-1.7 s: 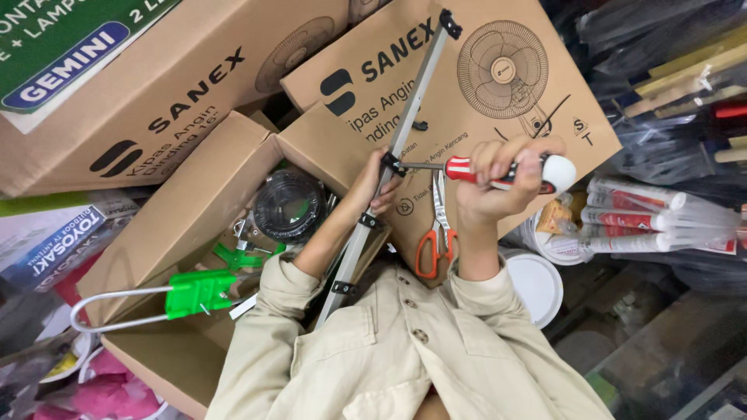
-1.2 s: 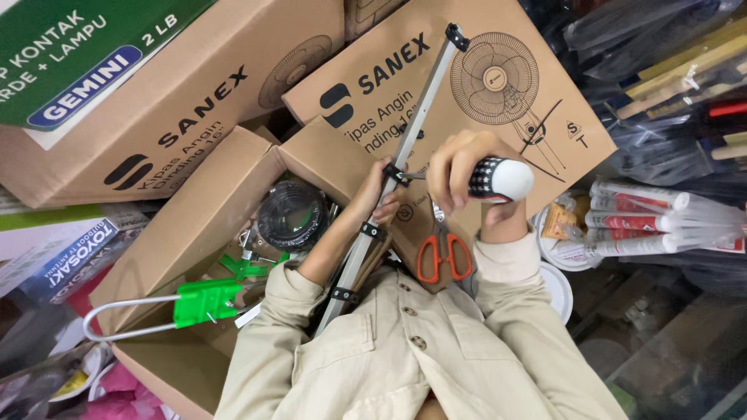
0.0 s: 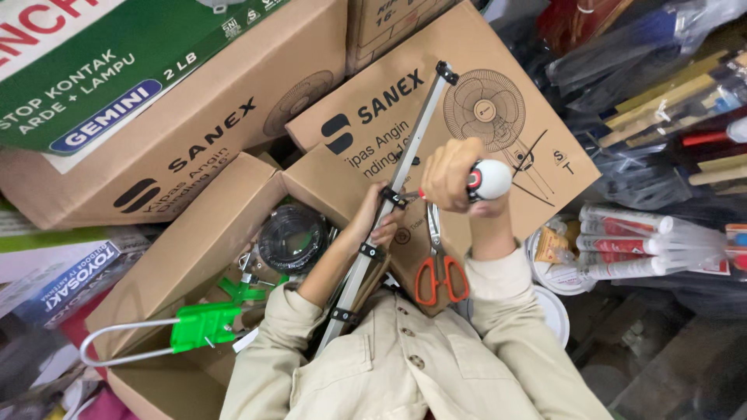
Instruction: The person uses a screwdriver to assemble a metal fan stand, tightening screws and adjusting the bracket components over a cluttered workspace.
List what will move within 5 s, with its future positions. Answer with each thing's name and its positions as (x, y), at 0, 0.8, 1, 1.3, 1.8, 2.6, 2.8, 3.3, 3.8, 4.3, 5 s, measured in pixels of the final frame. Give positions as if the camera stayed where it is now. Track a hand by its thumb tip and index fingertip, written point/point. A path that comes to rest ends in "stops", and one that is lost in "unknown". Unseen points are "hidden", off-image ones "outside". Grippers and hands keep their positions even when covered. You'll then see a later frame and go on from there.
screwdriver with stars-and-stripes handle: (458, 187) (463, 183) (460, 185) (474, 197) (470, 192) (454, 211) (445, 205) (445, 212) (465, 195) (463, 210) (462, 204)
left hand: (385, 178)/(397, 207) (385, 182)/(387, 216) (389, 177)/(388, 213) (380, 185)/(398, 198) (384, 178)/(383, 217) (390, 181)/(391, 219) (389, 185)/(397, 220) (380, 182)/(402, 195) (389, 185)/(406, 201) (387, 182)/(397, 204) (389, 185)/(407, 203)
right hand: (481, 215)/(466, 203) (501, 203)/(471, 181) (496, 212)/(475, 200) (488, 189)/(484, 185) (515, 216)/(480, 190) (453, 219)/(456, 202) (461, 237)/(441, 206) (440, 223)/(445, 210) (482, 228)/(464, 198) (457, 199)/(473, 197) (492, 227)/(486, 220)

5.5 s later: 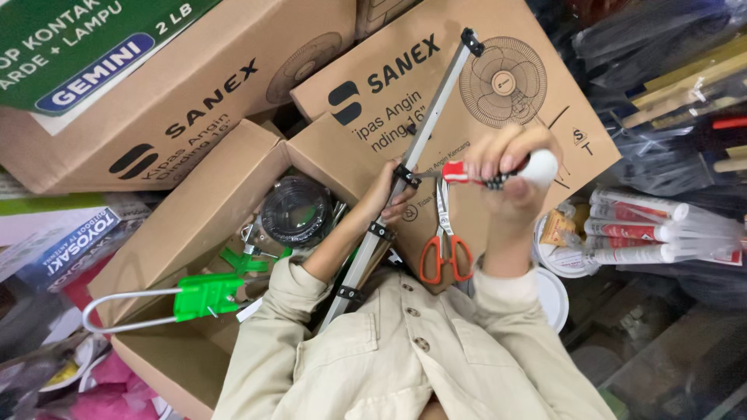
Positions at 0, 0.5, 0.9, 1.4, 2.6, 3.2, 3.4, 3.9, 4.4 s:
screwdriver with stars-and-stripes handle: (483, 173) (466, 182) (493, 178) (485, 170) (491, 185) (487, 183) (489, 178) (472, 175) (483, 182)
left hand: (395, 160)/(408, 183) (402, 155)/(396, 195) (401, 162)/(416, 180) (401, 164)/(417, 183) (400, 156)/(408, 183) (402, 162)/(418, 182) (395, 157)/(412, 176) (396, 160)/(417, 177) (392, 157)/(410, 171)
right hand: (514, 185)/(511, 165) (477, 208)/(478, 199) (533, 176)/(534, 160) (514, 199)/(506, 183) (530, 169)/(532, 172) (522, 221)/(503, 202) (517, 179)/(511, 172) (486, 209)/(467, 173) (500, 177)/(502, 172)

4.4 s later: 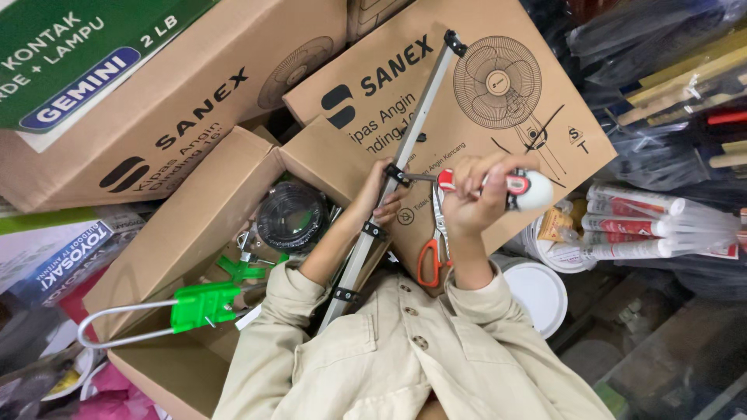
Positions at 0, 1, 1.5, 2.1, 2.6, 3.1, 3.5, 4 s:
screwdriver with stars-and-stripes handle: (476, 183) (456, 178) (458, 154) (444, 169) (472, 159) (460, 194) (458, 160) (504, 161)
left hand: (387, 158)/(405, 173) (391, 160)/(409, 173) (396, 158)/(389, 199) (397, 164)/(414, 187) (400, 165)/(414, 182) (393, 163)/(420, 174) (418, 185)/(413, 142) (398, 168)/(399, 167)
right hand: (493, 178)/(496, 173) (456, 165)/(473, 157) (464, 177)/(454, 158) (428, 190)/(428, 162) (476, 183)/(469, 167) (439, 189)/(457, 179) (444, 163)/(454, 144) (538, 151)/(530, 138)

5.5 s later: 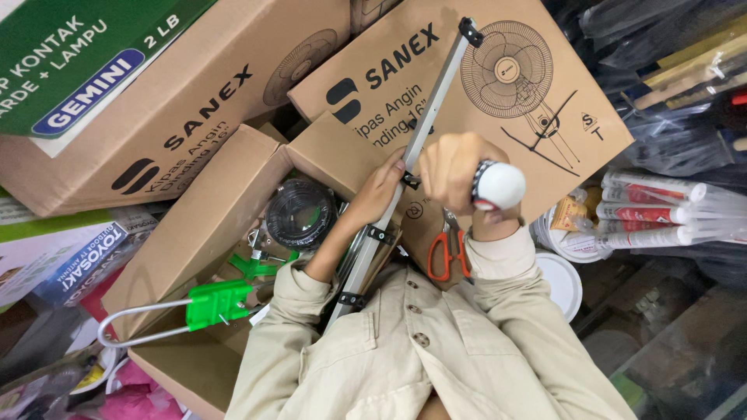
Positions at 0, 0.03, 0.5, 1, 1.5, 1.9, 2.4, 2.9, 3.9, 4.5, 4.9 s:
screwdriver with stars-and-stripes handle: (465, 183) (467, 180) (481, 171) (467, 184) (475, 175) (466, 202) (446, 197) (469, 169) (480, 167) (464, 186) (471, 184)
right hand: (499, 224)/(473, 212) (499, 219)/(475, 206) (492, 191)/(485, 172) (461, 213)/(461, 175) (470, 167)/(481, 160) (507, 259)/(490, 241) (440, 188)/(456, 186) (476, 195)/(480, 183) (507, 158)/(504, 155) (476, 217)/(469, 197) (483, 176)/(492, 163)

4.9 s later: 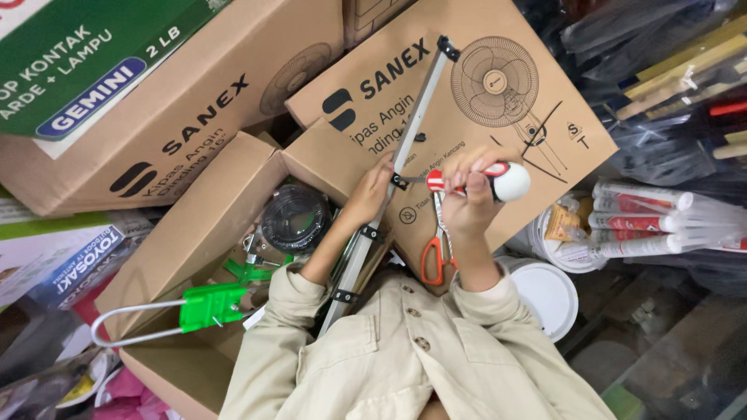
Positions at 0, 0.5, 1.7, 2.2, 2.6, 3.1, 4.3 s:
screwdriver with stars-and-stripes handle: (465, 181) (457, 172) (467, 174) (460, 176) (469, 180) (460, 159) (475, 178)
right hand: (475, 172)/(484, 161) (458, 169)/(467, 150) (480, 188)/(478, 166) (476, 201)/(469, 181) (482, 203)/(485, 177) (469, 168)/(470, 160) (496, 163)/(499, 163)

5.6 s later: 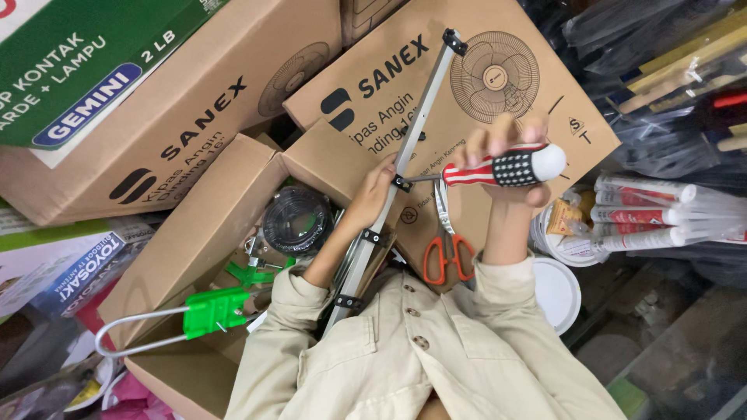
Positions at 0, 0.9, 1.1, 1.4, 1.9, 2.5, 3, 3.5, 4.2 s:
screwdriver with stars-and-stripes handle: (490, 171) (449, 163) (461, 161) (441, 159) (384, 213) (469, 171) (453, 177) (438, 178) (476, 153)
right hand: (534, 196)/(524, 145) (449, 183)/(454, 147) (479, 188)/(454, 152) (425, 169)/(435, 154) (346, 222)/(370, 208) (491, 213)/(468, 194) (440, 184)/(449, 160) (439, 211)/(434, 194) (508, 174)/(483, 141)

